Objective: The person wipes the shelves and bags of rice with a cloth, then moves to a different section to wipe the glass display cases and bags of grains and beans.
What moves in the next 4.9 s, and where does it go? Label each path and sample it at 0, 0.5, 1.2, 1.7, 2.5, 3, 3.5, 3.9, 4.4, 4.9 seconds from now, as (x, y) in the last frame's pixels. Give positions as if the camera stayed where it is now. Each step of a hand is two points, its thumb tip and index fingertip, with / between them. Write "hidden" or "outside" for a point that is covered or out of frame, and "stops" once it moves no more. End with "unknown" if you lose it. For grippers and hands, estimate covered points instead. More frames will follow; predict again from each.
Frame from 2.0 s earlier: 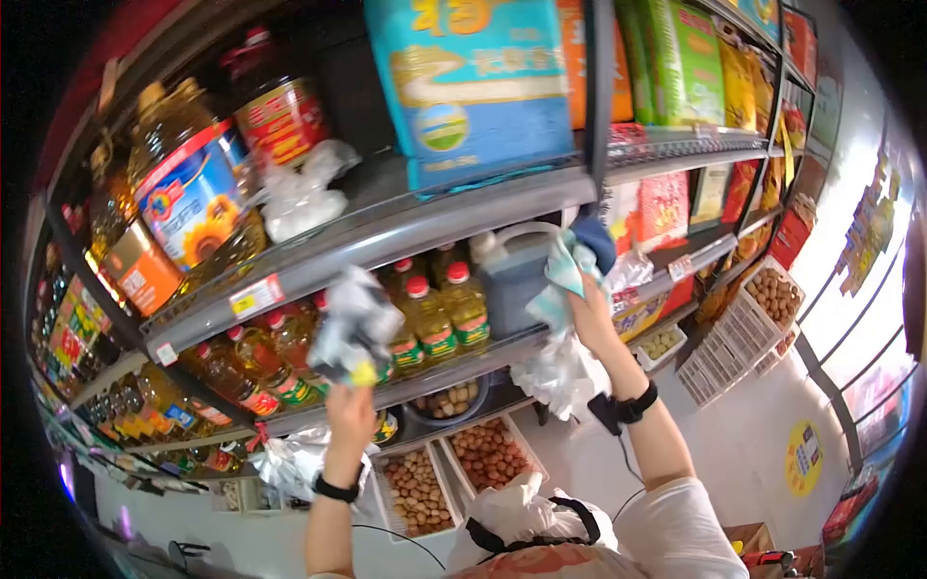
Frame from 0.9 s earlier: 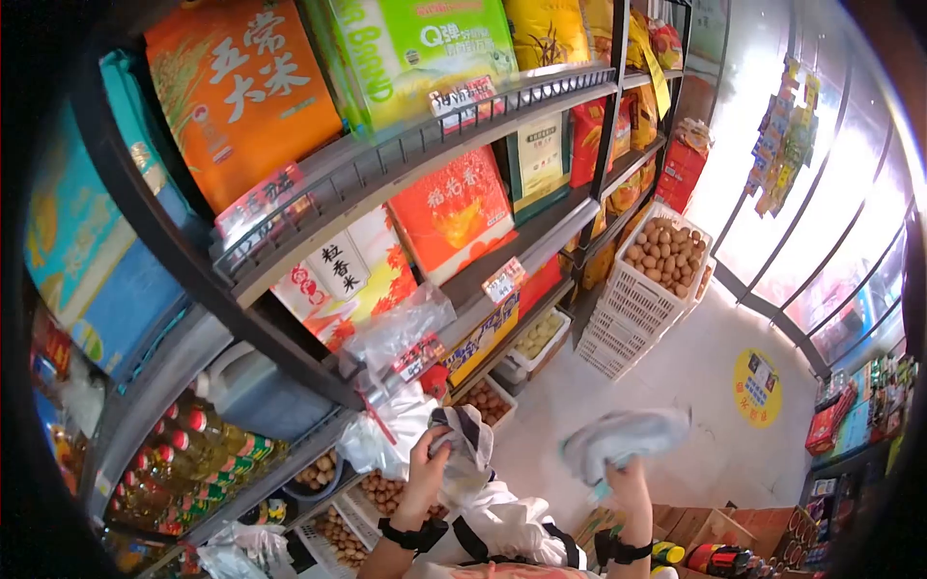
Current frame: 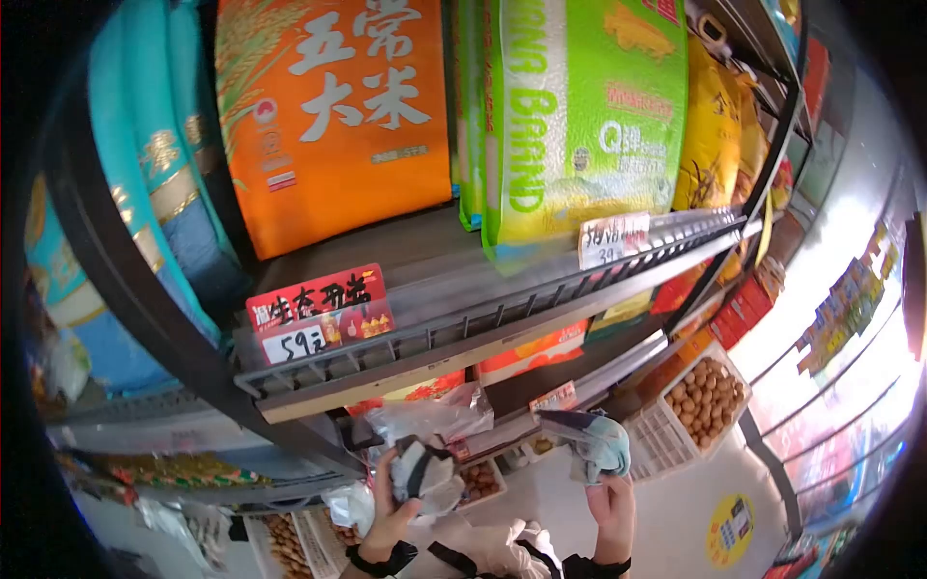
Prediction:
grey, white and navy cloth with a yellow patch: (427, 475) (295, 435) (361, 383) (478, 370) (367, 402) (662, 286) (659, 284) (492, 352) (302, 397) (329, 431)
turquoise and white striped cloth: (594, 441) (657, 399) (734, 284) (572, 309) (633, 268) (746, 236) (699, 249) (612, 301) (429, 388) (423, 410)
left hand: (424, 497)/(397, 451) (344, 433)/(272, 486) (406, 419)/(395, 383) (534, 409)/(541, 389) (412, 428)/(383, 412) (672, 318)/(683, 304) (668, 310)/(677, 295) (522, 388)/(514, 358) (369, 414)/(327, 396) (374, 428)/(341, 419)
right hand: (608, 470)/(601, 445) (679, 414)/(667, 401) (722, 296)/(737, 289) (583, 359)/(571, 328) (645, 314)/(639, 290) (737, 259)/(745, 241) (698, 284)/(701, 265) (629, 336)/(625, 318) (480, 426)/(456, 405) (448, 440)/(427, 426)

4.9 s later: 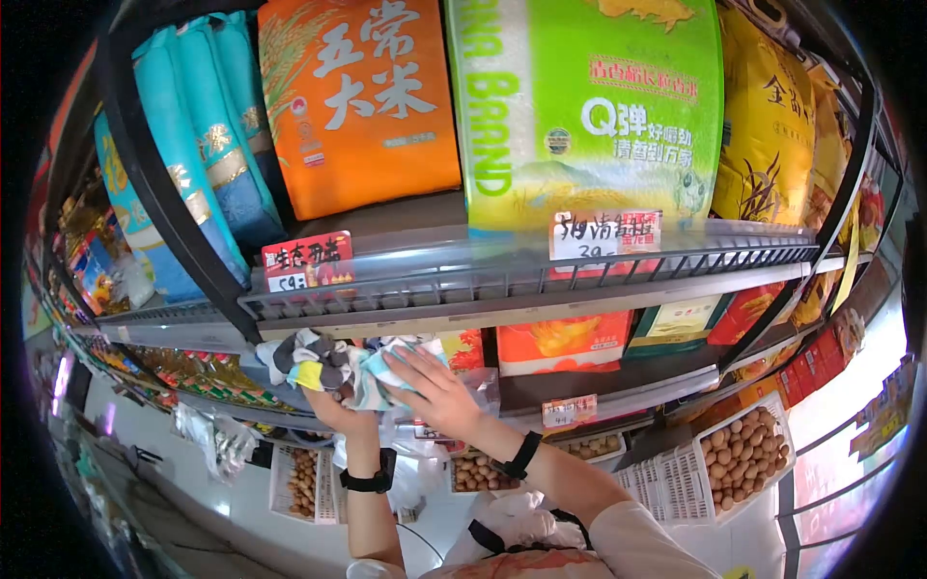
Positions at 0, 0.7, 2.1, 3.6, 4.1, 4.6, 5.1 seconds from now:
grey, white and navy cloth with a yellow patch: (307, 360) (458, 456) (469, 435) hidden (562, 337) (550, 333) (575, 341)
turquoise and white striped cloth: (394, 369) (569, 401) (579, 414) hidden (655, 320) (650, 329) (646, 338)
left hand: (348, 371)/(318, 354) (471, 483)/(470, 469) (476, 462)/(473, 439) (561, 320)/(566, 298) (583, 349)/(599, 329) (609, 323)/(620, 306) (600, 370)/(614, 359)
right hand: (411, 404)/(391, 384) (585, 431)/(574, 410) (595, 438)/(585, 423) (684, 298)/(681, 279) (660, 344)/(649, 321) (654, 307)/(653, 294) (656, 365)/(647, 354)

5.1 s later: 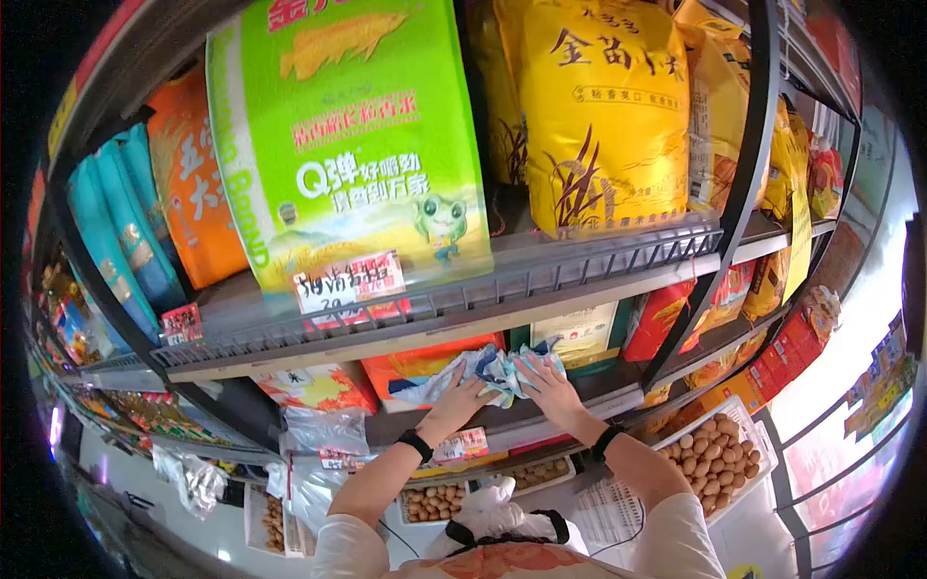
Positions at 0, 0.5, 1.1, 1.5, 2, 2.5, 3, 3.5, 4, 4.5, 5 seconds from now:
grey, white and navy cloth with a yellow patch: (446, 376) (457, 376) (471, 376) (467, 367) (471, 380) (474, 393) (446, 415) (405, 418) (408, 417) (415, 406) (423, 395)
turquoise and white striped cloth: (524, 368) (536, 373) (550, 378) (587, 355) (600, 361) (611, 365) (592, 374) (510, 395) (599, 372) (582, 327) (533, 382)
left hand: (477, 404)/(492, 392) (455, 328)/(455, 318) (482, 402)/(498, 391) (473, 378)/(486, 362) (458, 330)/(455, 317) (485, 419)/(502, 403) (468, 436)/(476, 417) (416, 435)/(412, 422) (415, 438)/(413, 416) (382, 346)/(378, 333) (450, 421)/(446, 399)
right hand: (539, 395)/(526, 384) (562, 304)/(562, 288) (555, 405)/(544, 388) (587, 386)/(579, 353) (610, 313)/(603, 289) (593, 371)/(618, 356) (572, 393)/(587, 379) (503, 420)/(502, 400) (606, 388)/(608, 367) (538, 324)/(531, 311) (530, 411)/(516, 385)

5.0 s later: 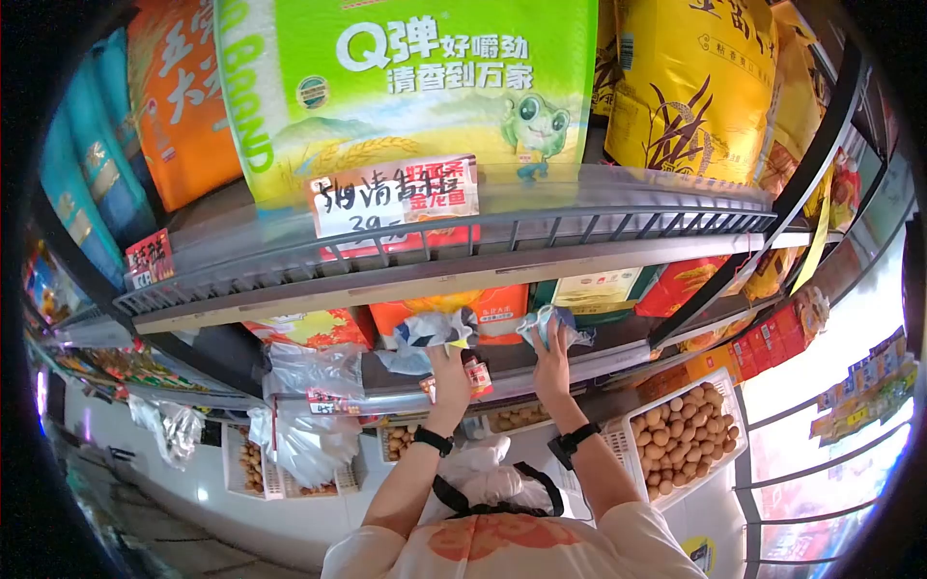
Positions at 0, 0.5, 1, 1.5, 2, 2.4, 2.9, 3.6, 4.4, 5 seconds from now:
grey, white and navy cloth with a yellow patch: (432, 333) (410, 335) (387, 337) (271, 329) (344, 355) (255, 328) (292, 337) (330, 331) (296, 337) (360, 317)
turquoise and white striped cloth: (550, 327) (523, 289) (457, 306) (438, 314) (419, 321) (410, 325) (400, 329) (399, 322) (509, 314) (477, 331)
left hand: (459, 364)/(458, 339) (376, 287)/(377, 271) (393, 369)/(405, 349) (307, 319)/(303, 297) (376, 375)/(371, 363) (286, 307)/(276, 290) (291, 334)/(280, 321) (350, 362)/(354, 341) (303, 334)/(282, 324) (342, 311)/(345, 294)
right hand: (544, 358)/(534, 328) (525, 295)/(521, 262) (464, 335)/(442, 313) (426, 292)/(419, 284) (436, 352)/(409, 331) (412, 300)/(404, 282) (413, 363)/(398, 347) (402, 364)/(391, 348) (497, 344)/(494, 302) (417, 315)/(406, 298)

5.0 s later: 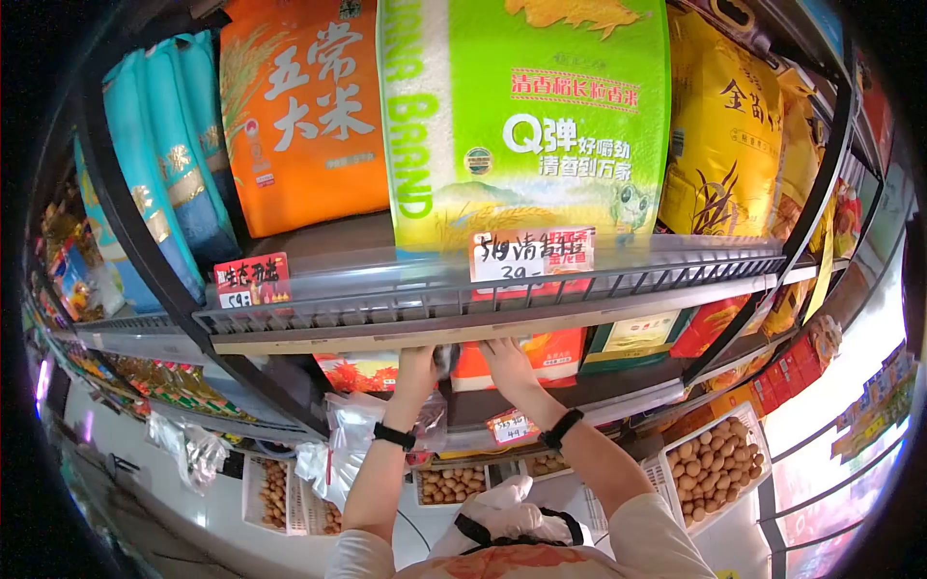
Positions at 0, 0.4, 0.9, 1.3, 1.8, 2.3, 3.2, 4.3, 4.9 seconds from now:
grey, white and navy cloth with a yellow patch: (442, 358) (421, 407) (385, 261) (490, 123) outside outside (642, 117) (487, 35) (539, 171)
turquoise and white striped cloth: (554, 368) (540, 378) (790, 255) (741, 144) (767, 98) (766, 76) (742, 67) (781, 110) (736, 208)
left hand: (425, 352)/(429, 337) (418, 441)/(427, 418) (351, 311)/(335, 242) (490, 161)/(537, 105) outside outside (641, 136)/(686, 128) (428, 27)/outside (510, 213)/(583, 204)
right hand: (494, 357)/(483, 342) (570, 412)/(544, 381) (777, 300)/(794, 266) (776, 202)/(758, 153) (771, 150)/(760, 106) (764, 120)/(759, 81) (758, 118)/(743, 81) (791, 140)/(785, 103) (751, 252)/(731, 227)

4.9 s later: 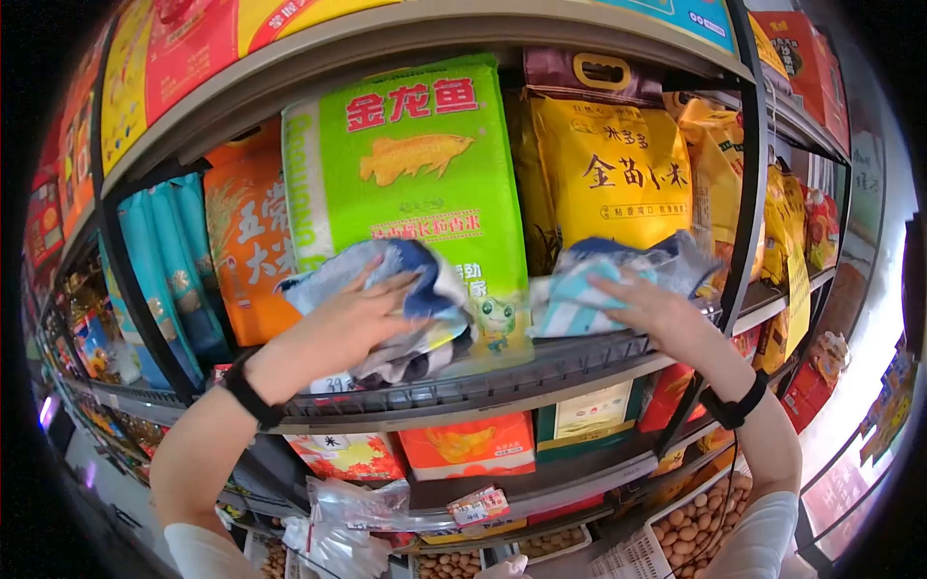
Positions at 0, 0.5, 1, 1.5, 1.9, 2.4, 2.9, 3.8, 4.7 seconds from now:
grey, white and navy cloth with a yellow patch: (394, 304) (413, 190) (408, 261) (331, 278) (340, 348) (331, 235) (339, 328) (275, 302) (273, 236)
turquoise and white striped cloth: (616, 287) (587, 176) (601, 292) (582, 231) (585, 296) (587, 209) (589, 221) (621, 203) (431, 195)
left hand: (377, 338)/(433, 324) (391, 195)/(442, 161) (385, 255)/(413, 232) (286, 304)/(319, 245) (303, 387)/(337, 359) (288, 257)/(315, 200) (320, 370)/(348, 338) (271, 331)/(301, 294) (260, 252)/(268, 204)
right hand: (645, 325)/(608, 308) (609, 218)/(565, 191) (636, 335)/(600, 315) (604, 261)/(556, 239) (602, 332)/(566, 319) (630, 241)/(580, 198) (639, 258)/(588, 209) (655, 267)/(608, 224) (476, 239)/(415, 200)

